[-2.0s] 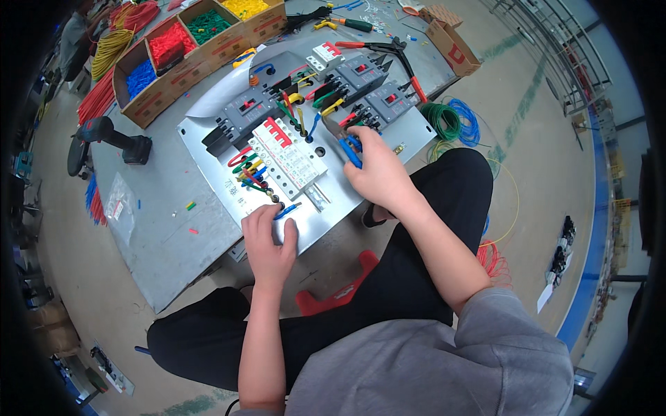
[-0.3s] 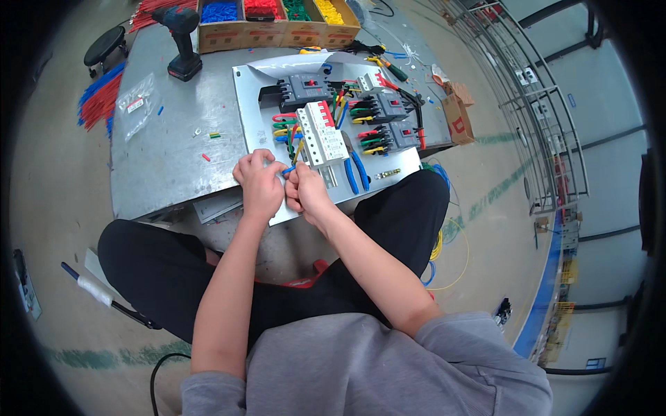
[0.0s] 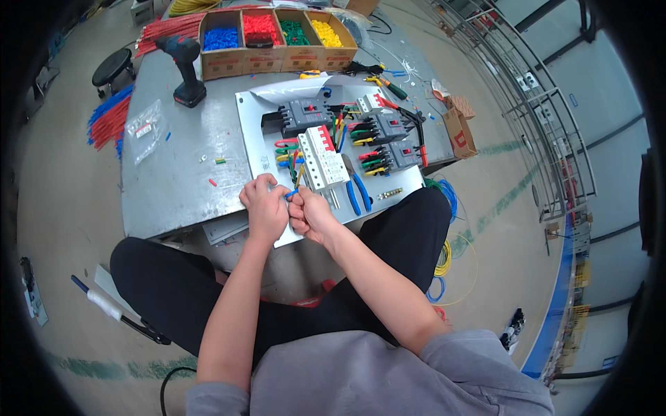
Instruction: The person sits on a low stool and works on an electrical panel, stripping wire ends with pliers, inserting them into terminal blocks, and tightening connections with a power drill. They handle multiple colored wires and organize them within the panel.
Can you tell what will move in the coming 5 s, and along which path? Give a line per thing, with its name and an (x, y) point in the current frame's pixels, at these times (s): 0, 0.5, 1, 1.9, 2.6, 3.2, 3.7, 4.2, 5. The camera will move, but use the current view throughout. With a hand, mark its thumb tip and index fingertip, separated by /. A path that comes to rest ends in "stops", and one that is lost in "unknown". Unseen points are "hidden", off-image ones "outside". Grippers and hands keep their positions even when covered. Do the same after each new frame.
blue and black cordless drill: (185, 69) (185, 69) (185, 69) (185, 69) (179, 69) (203, 16) (399, 152) (391, 155) (361, 150)
short blue wire: (290, 194) (297, 192) (299, 193) stops
left hand: (279, 202)/(285, 195) (290, 199)/(286, 195) (296, 198)/(295, 197) (301, 202)/(301, 193) (301, 202)/(309, 189) (308, 195)/(307, 191) (305, 195)/(300, 194) stops
right hand: (301, 185)/(295, 202) (299, 194)/(290, 210) (300, 223)/(297, 238) (311, 214)/(308, 229) (177, 74)/(182, 67) (225, 18)/(231, 30) (418, 183)/(414, 160) (402, 181)/(392, 163) (375, 168)/(368, 154)

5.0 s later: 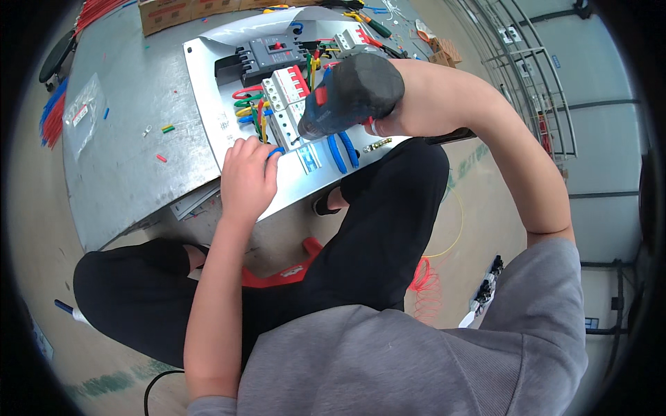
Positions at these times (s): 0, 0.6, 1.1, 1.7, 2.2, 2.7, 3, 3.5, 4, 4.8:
blue and black cordless drill: (359, 99) (361, 99) (357, 97) (358, 92) (366, 86) (383, 77) (390, 76) (380, 75) (369, 83) (390, 104)
short blue wire: (276, 151) (277, 151) (276, 152) (276, 151) (276, 152) (265, 156) (272, 152) (271, 155) (270, 153) (263, 157)
left hand: (276, 154)/(272, 151) (277, 155)/(273, 150) (277, 155)/(274, 151) (274, 154)/(265, 158) (263, 165)/(257, 160) (247, 162)/(238, 168) (258, 162)/(245, 167) (256, 162)/(245, 170) (260, 164)/(245, 174) (271, 159)/(268, 158)
right hand: (374, 121)/(363, 102) (380, 128)/(364, 105) (375, 128)/(365, 109) (386, 119)/(382, 102) (388, 104)/(379, 95) (387, 100)/(379, 95) (389, 100)/(377, 93) (395, 103)/(381, 90) (387, 97)/(379, 87) (402, 128)/(396, 105)

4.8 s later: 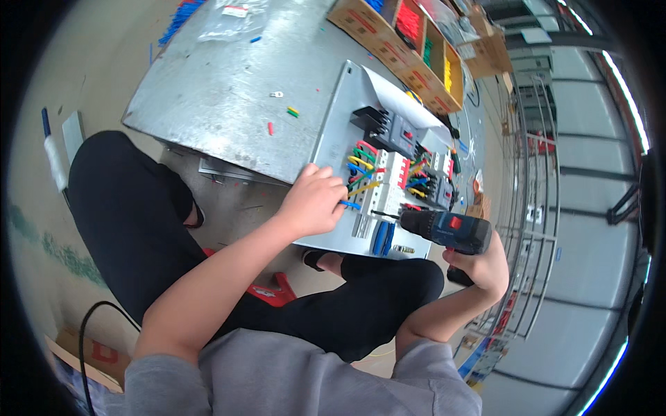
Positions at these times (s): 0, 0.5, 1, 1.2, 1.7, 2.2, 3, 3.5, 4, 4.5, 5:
blue and black cordless drill: (454, 237) (459, 232) (517, 228) (448, 119) (336, 43) stops
short blue wire: (351, 205) (347, 204) (349, 204) (350, 204) (350, 205) (350, 205) (340, 202) stops
left hand: (338, 205)/(337, 202) (342, 207)/(342, 201) (346, 205)/(338, 197) (347, 206)/(339, 192) (341, 201)/(329, 170) (337, 201)/(323, 151) (339, 201)/(330, 158) (342, 203)/(333, 163) (339, 205)/(336, 166) (332, 206)/(331, 202) (324, 204)/(332, 197)
right hand: (448, 255)/(453, 238) (456, 253)/(463, 237) (513, 214)/(521, 183) (442, 101)/(446, 90) (318, 44)/(327, 44) (359, 223)/(361, 223) (347, 210)/(370, 162) (344, 213)/(366, 158) (346, 213)/(368, 159) (344, 210)/(366, 159) (343, 204)/(364, 156)

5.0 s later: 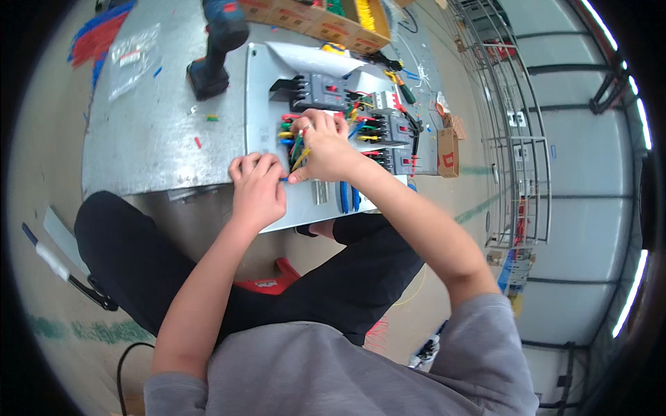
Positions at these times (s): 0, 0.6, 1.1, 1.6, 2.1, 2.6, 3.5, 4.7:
short yellow wire: (300, 160) (300, 160) (300, 160) (299, 160) (299, 159) (302, 160) (307, 162) (282, 167)
left hand: (276, 187)/(280, 178) (266, 189)/(276, 178) (263, 177)/(268, 170) (282, 177)/(280, 172) (289, 178)/(286, 171) (285, 175)/(281, 172) (286, 174)/(274, 172) (283, 178)/(275, 174)
right hand: (294, 180)/(297, 127) (323, 175)/(322, 159) (322, 183)/(321, 154) (320, 172)/(321, 149) (297, 168)/(296, 165) (286, 166)/(291, 165) (313, 162)/(313, 163) (292, 172)/(292, 170)

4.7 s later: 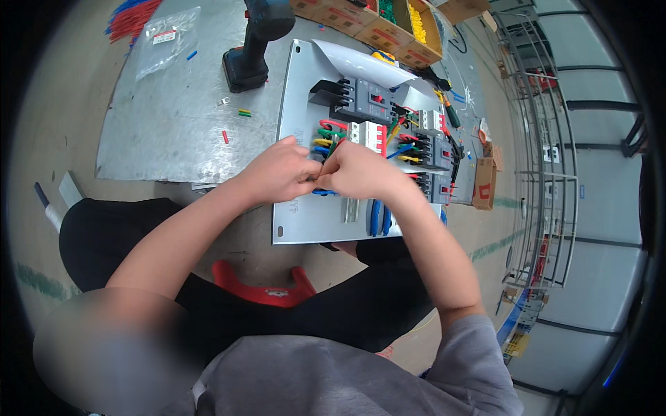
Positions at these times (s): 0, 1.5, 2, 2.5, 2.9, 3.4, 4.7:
short yellow wire: (315, 178) (321, 174) hidden hidden hidden (335, 174) (321, 174)
left hand: (314, 187)/(306, 183) (314, 181)/(309, 176) (314, 180)/(311, 177) (315, 181)/(310, 181) (314, 177)/(306, 176) (325, 176)/(316, 178) (319, 180)/(307, 178)
right hand: (324, 183)/(325, 181) (333, 183)/(335, 177) (325, 178)/(328, 175) (323, 177)/(334, 171) (321, 174)/(328, 171) (349, 183)/(345, 174) (345, 168)/(345, 163)

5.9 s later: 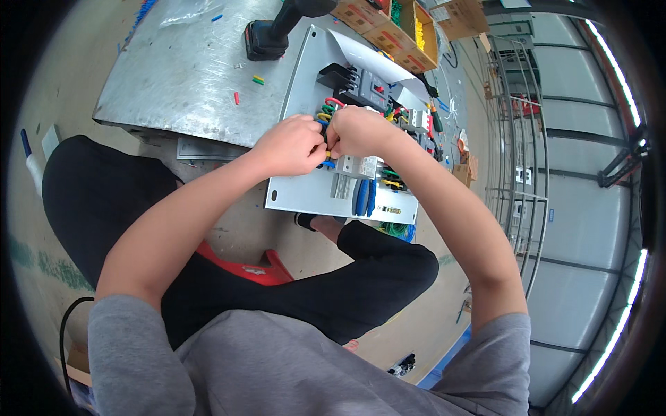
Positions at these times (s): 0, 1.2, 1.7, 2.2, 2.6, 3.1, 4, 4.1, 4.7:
short yellow wire: (327, 154) (312, 157) (318, 156) (310, 154) (311, 156) (315, 156) (319, 159) (318, 158) (325, 159)
left hand: (320, 148)/(310, 150) (320, 158)/(309, 158) (321, 152)/(311, 156) (297, 154)/(299, 148) (300, 159)/(295, 152) (307, 151)/(296, 152) (317, 159)/(309, 161) stops
right hand: (337, 155)/(333, 149) (354, 183)/(359, 165) (344, 186)/(348, 163) (346, 185)/(348, 164) (342, 183)/(344, 161) (339, 181)/(343, 160) (349, 185)/(348, 161) (349, 185)/(347, 160) (375, 162)/(370, 145)

